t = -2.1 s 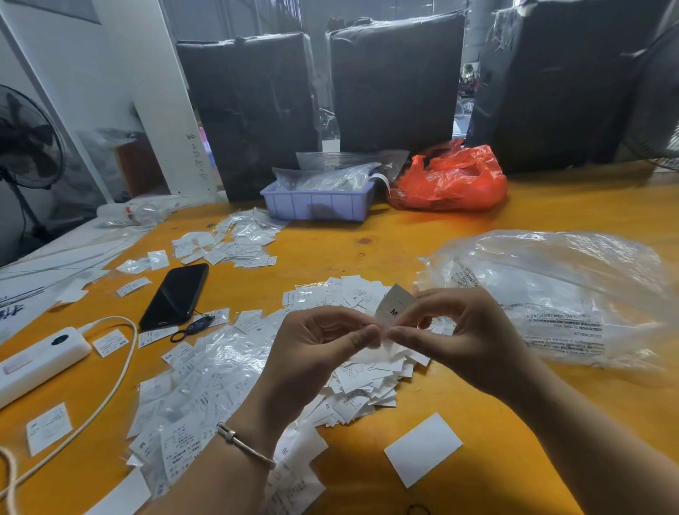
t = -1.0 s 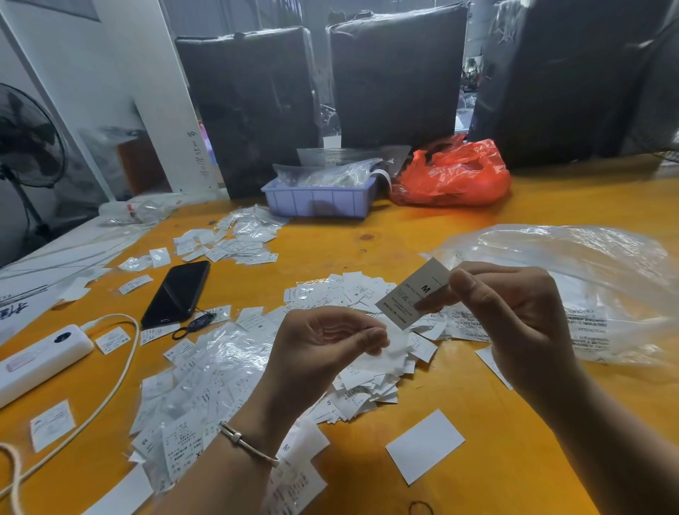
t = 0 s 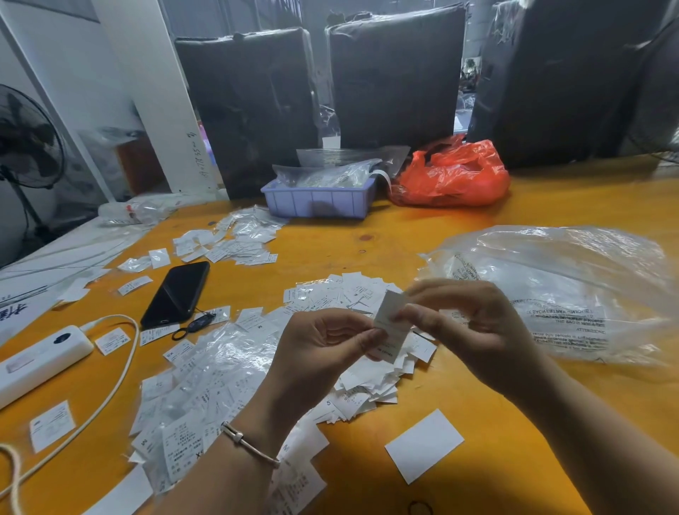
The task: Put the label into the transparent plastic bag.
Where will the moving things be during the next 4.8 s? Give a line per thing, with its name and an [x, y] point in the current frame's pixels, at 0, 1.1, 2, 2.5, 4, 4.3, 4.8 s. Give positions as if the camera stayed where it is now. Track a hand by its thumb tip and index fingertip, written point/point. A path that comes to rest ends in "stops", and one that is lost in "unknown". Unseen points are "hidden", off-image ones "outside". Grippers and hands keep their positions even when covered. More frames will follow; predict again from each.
white printed label: [389, 326] [350, 332] hidden hidden hidden hidden hidden
small transparent plastic bag: [386, 338] [350, 332] hidden hidden hidden hidden hidden
left hand: [381, 335]/[386, 329] [361, 303]/[367, 301] [307, 285]/[306, 279] [317, 265]/[323, 263] [353, 325]/[361, 324] stops
right hand: [406, 304]/[390, 309] [509, 298]/[495, 271] [484, 289]/[476, 273] [301, 435]/[276, 412] [484, 287]/[484, 288] [492, 289]/[492, 279] [494, 270]/[496, 271]

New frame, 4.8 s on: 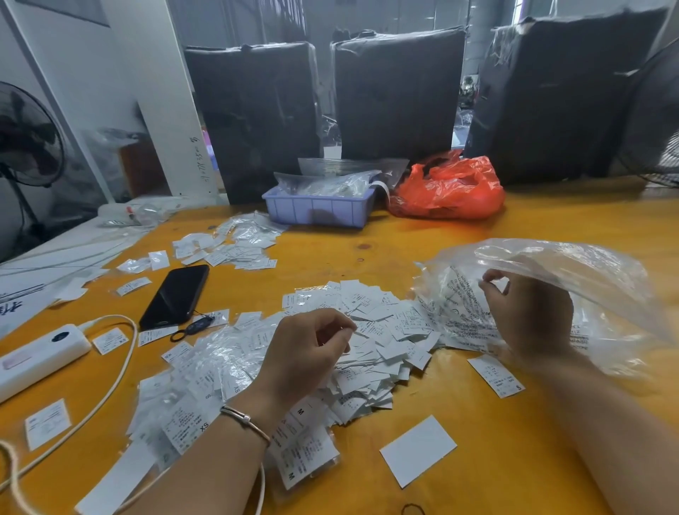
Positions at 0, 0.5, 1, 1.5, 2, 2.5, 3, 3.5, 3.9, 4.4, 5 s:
white printed label: hidden hidden [397, 352] [400, 333] [402, 313] [420, 308] [414, 287] [407, 291] [391, 314] [408, 290] [405, 302]
small transparent plastic bag: hidden [378, 326] [345, 324] [358, 311] [355, 320] [362, 320] [375, 328] [379, 335] [376, 348] stops
left hand: [347, 330]/[357, 328] [376, 343]/[378, 325] [347, 318]/[347, 325] [350, 316]/[348, 318] [347, 329]/[349, 307] [359, 337]/[353, 321] [373, 334]/[371, 330] [379, 340]/[377, 332] [384, 345]/[385, 342] stops
right hand: [488, 281]/[490, 283] [380, 328]/[387, 329] [377, 348]/[374, 341] [401, 318]/[399, 318] [405, 320]/[407, 291] [417, 318]/[418, 312] [421, 287]/[408, 290] [422, 294]/[414, 246] [383, 332]/[384, 335] [415, 299]/[424, 240] [414, 307]/[410, 277]

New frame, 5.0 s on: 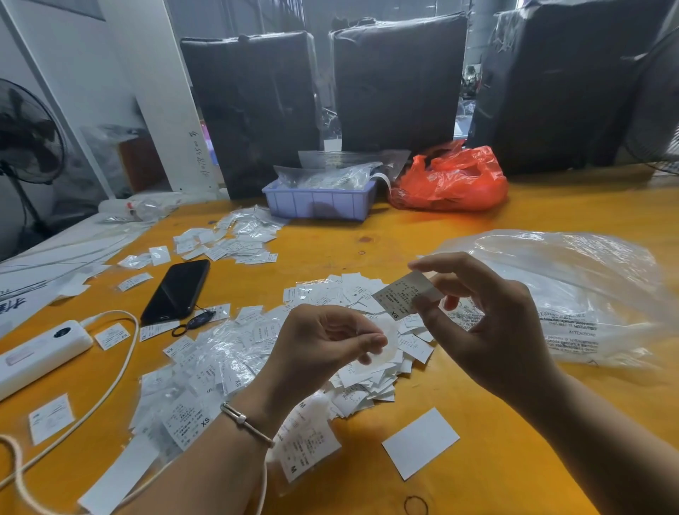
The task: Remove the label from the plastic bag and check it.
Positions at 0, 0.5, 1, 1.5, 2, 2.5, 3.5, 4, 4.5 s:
white printed label: [406, 294] [401, 302] [389, 330] [382, 348] [358, 339] hidden hidden hidden hidden
small transparent plastic bag: [382, 338] [382, 339] [380, 342] [381, 348] [358, 339] hidden hidden hidden hidden
small transparent plastic bag: hidden hidden hidden hidden hidden hidden [397, 323] [368, 324] [353, 321]
left hand: [383, 339]/[384, 334] [383, 339]/[384, 336] [388, 343]/[393, 338] [385, 340]/[389, 335] [360, 321]/[367, 315] [285, 332]/[292, 341] [384, 336]/[372, 284] [357, 330]/[360, 331] [357, 329]/[347, 298]
right hand: [416, 299]/[411, 268] [414, 303]/[405, 281] [406, 324]/[401, 328] [384, 329]/[374, 317] [460, 283]/[450, 280] [505, 295]/[506, 297] [406, 324]/[403, 318] [420, 310]/[413, 302] [413, 338]/[409, 339]

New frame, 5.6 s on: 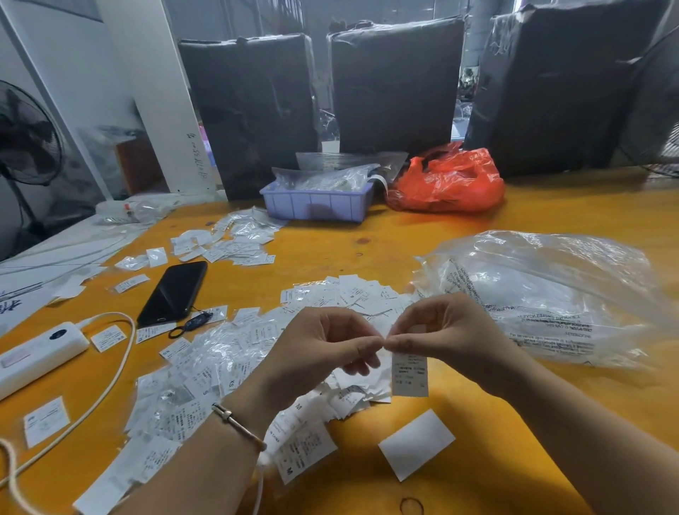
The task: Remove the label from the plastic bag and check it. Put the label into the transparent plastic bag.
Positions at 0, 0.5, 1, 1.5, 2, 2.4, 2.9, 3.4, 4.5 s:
white printed label: [410, 371] [415, 307] [417, 282] [389, 335] [418, 280] [405, 295] [405, 313] [409, 311] [404, 316]
left hand: [379, 341]/[378, 343] [363, 322]/[362, 324] [377, 329]/[369, 328] [376, 321]/[375, 324] [377, 337]/[373, 330] [379, 337]/[375, 329] [382, 337]/[384, 335] [377, 333]/[378, 334] [378, 338]/[378, 331]
right hand: [385, 343]/[387, 339] [408, 319]/[409, 268] [418, 286]/[425, 256] [382, 324]/[386, 337] [418, 287]/[420, 241] [409, 293]/[411, 268] [419, 311]/[412, 306] [417, 304]/[422, 298] [419, 315]/[413, 305]

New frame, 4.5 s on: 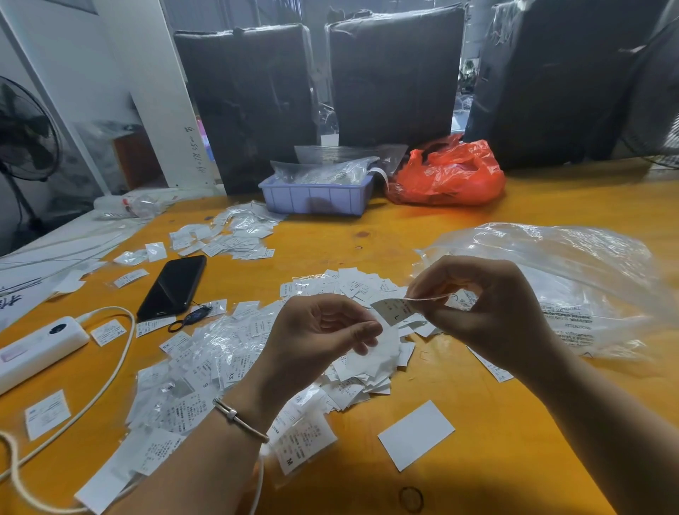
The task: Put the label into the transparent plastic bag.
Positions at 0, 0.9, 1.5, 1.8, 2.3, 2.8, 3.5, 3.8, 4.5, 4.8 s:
white printed label: [403, 308] [401, 331] [376, 338] [367, 341] [366, 342] [367, 345] hidden hidden hidden hidden
small transparent plastic bag: [380, 339] [379, 344] [373, 340] [367, 341] [366, 342] [367, 345] hidden hidden hidden hidden
small transparent plastic bag: hidden hidden hidden hidden hidden hidden hidden hidden [407, 304] [388, 334]
left hand: [377, 329]/[377, 323] [380, 341]/[380, 339] [384, 329]/[377, 326] [384, 327]/[377, 306] [380, 320]/[382, 305] [379, 336]/[383, 302] [296, 318]/[297, 336] [281, 324]/[291, 337] [362, 319]/[369, 299] [375, 338]/[379, 292]
right hand: [418, 307]/[412, 297] [411, 328]/[399, 326] [389, 317]/[387, 304] [392, 321]/[387, 308] [389, 329]/[383, 308] [392, 318]/[383, 299] [499, 294]/[490, 266] [496, 285]/[487, 289] [420, 288]/[422, 292] [389, 323]/[384, 329]

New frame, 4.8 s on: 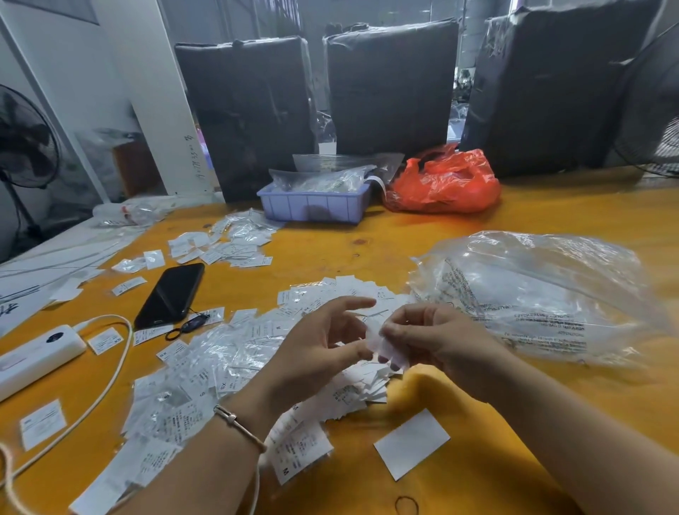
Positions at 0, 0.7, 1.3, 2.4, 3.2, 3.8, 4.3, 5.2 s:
white printed label: hidden hidden [379, 355] [400, 317] [398, 320] [415, 294] [408, 281] [387, 329]
small transparent plastic bag: [384, 342] [345, 315] [336, 307] [350, 298] [357, 319] [368, 319] [360, 313] [373, 337]
left hand: [371, 347]/[375, 300] [328, 301]/[324, 304] [321, 303]/[328, 297] [340, 303]/[353, 311] [355, 327]/[356, 322] [367, 327]/[360, 321] [367, 327]/[352, 320] [376, 335]/[372, 332]
right hand: [385, 331]/[380, 337] [368, 343]/[360, 308] [367, 346]/[367, 348] [406, 324]/[397, 283] [395, 333]/[383, 287] [404, 299]/[396, 305] [411, 282]/[413, 295] [396, 322]/[417, 338]

